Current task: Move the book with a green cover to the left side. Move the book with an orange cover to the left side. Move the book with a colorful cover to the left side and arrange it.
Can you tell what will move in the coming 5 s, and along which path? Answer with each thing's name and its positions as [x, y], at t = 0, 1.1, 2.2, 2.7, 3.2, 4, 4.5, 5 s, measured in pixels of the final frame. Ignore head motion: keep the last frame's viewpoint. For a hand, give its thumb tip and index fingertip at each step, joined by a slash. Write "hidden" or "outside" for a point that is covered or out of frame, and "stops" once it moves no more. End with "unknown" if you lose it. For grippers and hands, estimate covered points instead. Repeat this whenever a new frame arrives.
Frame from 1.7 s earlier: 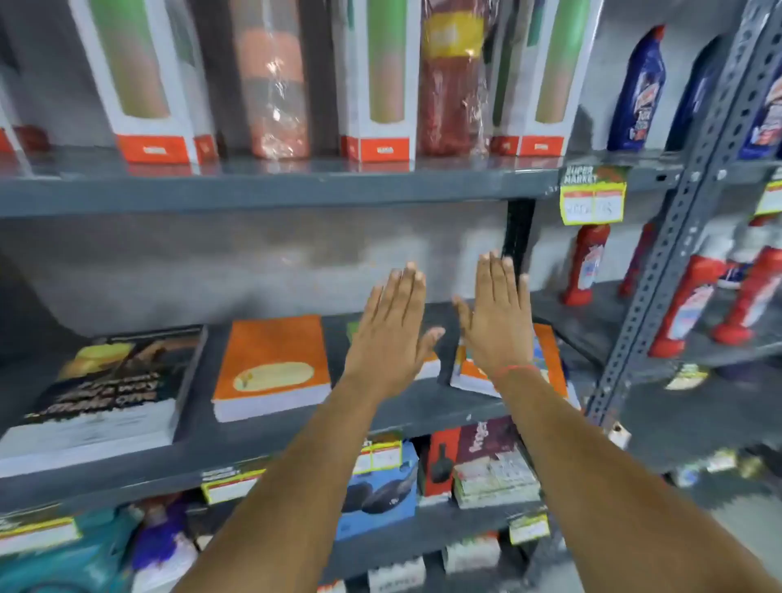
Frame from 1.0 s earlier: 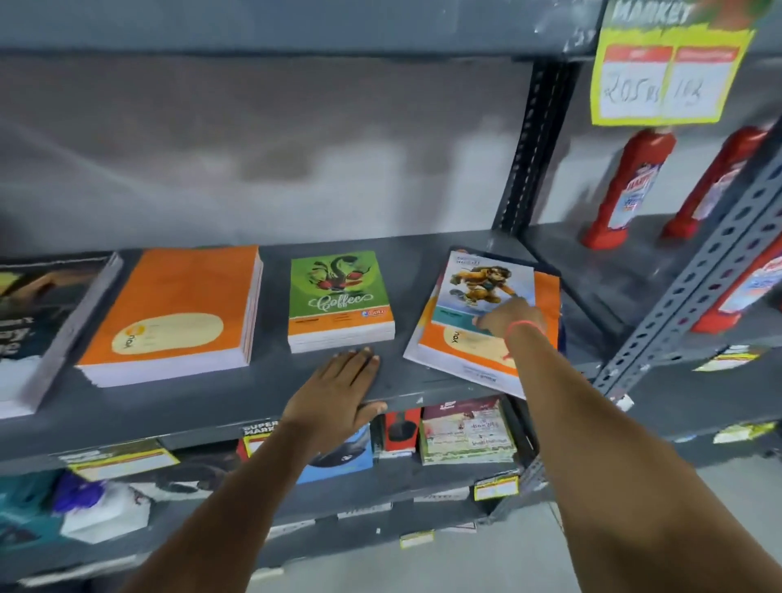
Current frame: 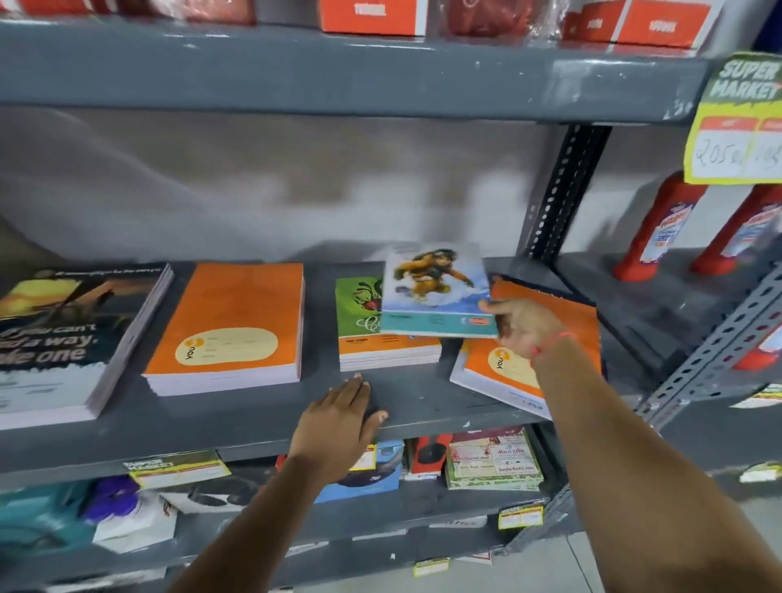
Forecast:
small notebook with cartoon monkey cover: [436, 289] [380, 326] stops
orange notebook: [538, 342] [542, 341] [377, 272] [213, 321] [222, 324] stops
colorful 'Present is a gift' notebook: [495, 386] [495, 386] [495, 386] [495, 386] [495, 386] [544, 347] [531, 330] [217, 293]
left hand: [379, 395]/[361, 413] [488, 359]/[479, 361] [310, 313]/[315, 298] [148, 364]/[144, 366] [235, 319]/[241, 315] [477, 364]/[469, 348] [462, 334]/[463, 329] [69, 339]/[91, 326]
right hand: [471, 312]/[475, 310] [597, 402]/[597, 408] [425, 332]/[428, 315] [272, 359]/[275, 356] [358, 324]/[360, 308] [592, 409]/[600, 415] [597, 372]/[607, 369] [247, 338]/[264, 321]

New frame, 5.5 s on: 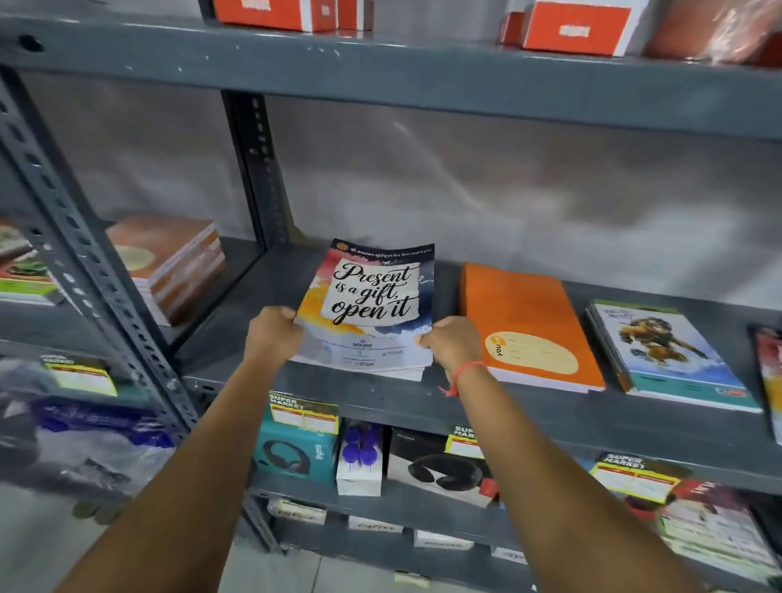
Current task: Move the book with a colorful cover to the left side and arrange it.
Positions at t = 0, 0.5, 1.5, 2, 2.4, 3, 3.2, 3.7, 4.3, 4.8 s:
colorful 'Present is a gift' notebook: [369, 304] [373, 310] [337, 303] [337, 303] [337, 303] [337, 303] hidden hidden hidden hidden
colorful 'Present is a gift' notebook: [770, 373] [770, 373] outside outside outside [366, 313] [354, 310] [346, 302] stops
left hand: [289, 332]/[297, 338] [330, 322]/[317, 311] outside outside [641, 348]/[653, 345] [298, 342]/[302, 340] [298, 347]/[306, 340] [286, 318]/[290, 313] [291, 367]/[292, 333] [290, 360]/[290, 329]
right hand: [419, 339]/[427, 343] [453, 328]/[459, 345] outside outside outside [431, 349]/[441, 341] [421, 350]/[428, 352] [418, 336]/[432, 323] [403, 379]/[424, 338] [406, 370]/[425, 335]

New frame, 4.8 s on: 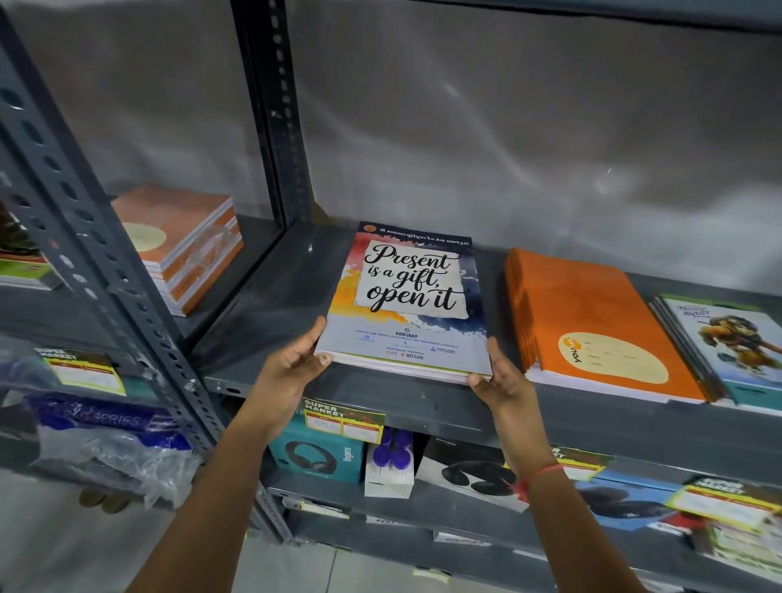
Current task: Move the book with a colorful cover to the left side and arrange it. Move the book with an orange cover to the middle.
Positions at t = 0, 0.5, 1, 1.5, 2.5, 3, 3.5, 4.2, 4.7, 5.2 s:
left hand: [327, 360]/[324, 324] [330, 354]/[324, 321] [328, 347]/[320, 324] [326, 344]/[319, 322] [323, 348]/[317, 326] [561, 363]/[534, 327] [548, 376]/[534, 343] [553, 365]/[537, 343] [547, 362]/[531, 346] [545, 359]/[529, 342]
right hand: [465, 375]/[484, 333] [466, 374]/[483, 335] [469, 369]/[483, 338] [472, 367]/[484, 339] [475, 363]/[485, 338] [714, 378]/[723, 365] [685, 398]/[687, 358] [682, 388]/[682, 359] [679, 385]/[680, 360] [676, 383]/[678, 361]

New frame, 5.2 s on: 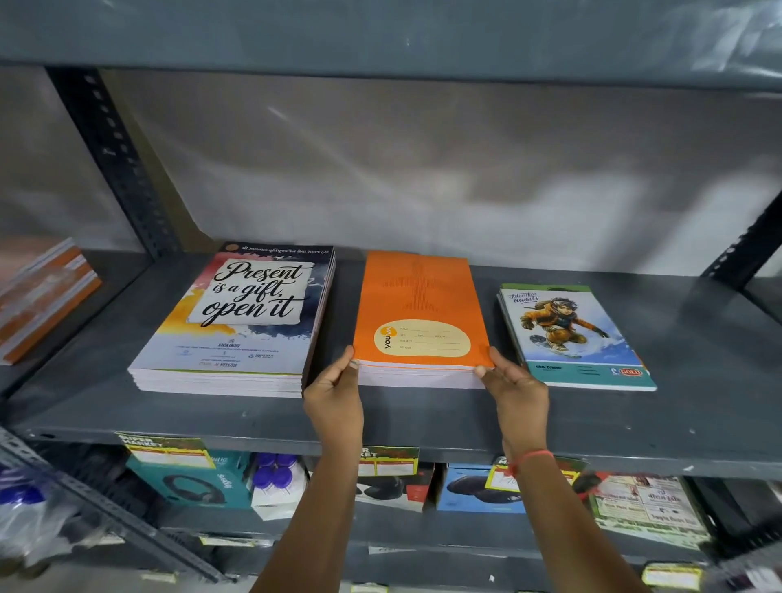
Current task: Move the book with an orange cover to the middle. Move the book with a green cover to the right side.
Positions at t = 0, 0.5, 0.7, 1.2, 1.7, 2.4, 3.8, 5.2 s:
small notebook with cartoon monkey cover: [572, 335] [572, 335] [572, 335] [572, 335] [572, 335] [573, 334] [574, 325] [679, 360]
left hand: [356, 362]/[348, 348] [352, 367]/[347, 350] [352, 367]/[347, 351] [370, 362]/[355, 332] [551, 364]/[518, 333] [551, 380]/[531, 349] [539, 371]/[525, 352] [670, 441]/[611, 395]
right hand: [475, 370]/[487, 348] [479, 375]/[486, 350] [480, 375]/[486, 349] [514, 378]/[519, 355] [662, 359]/[655, 348] [643, 388]/[635, 347] [643, 378]/[637, 352] outside

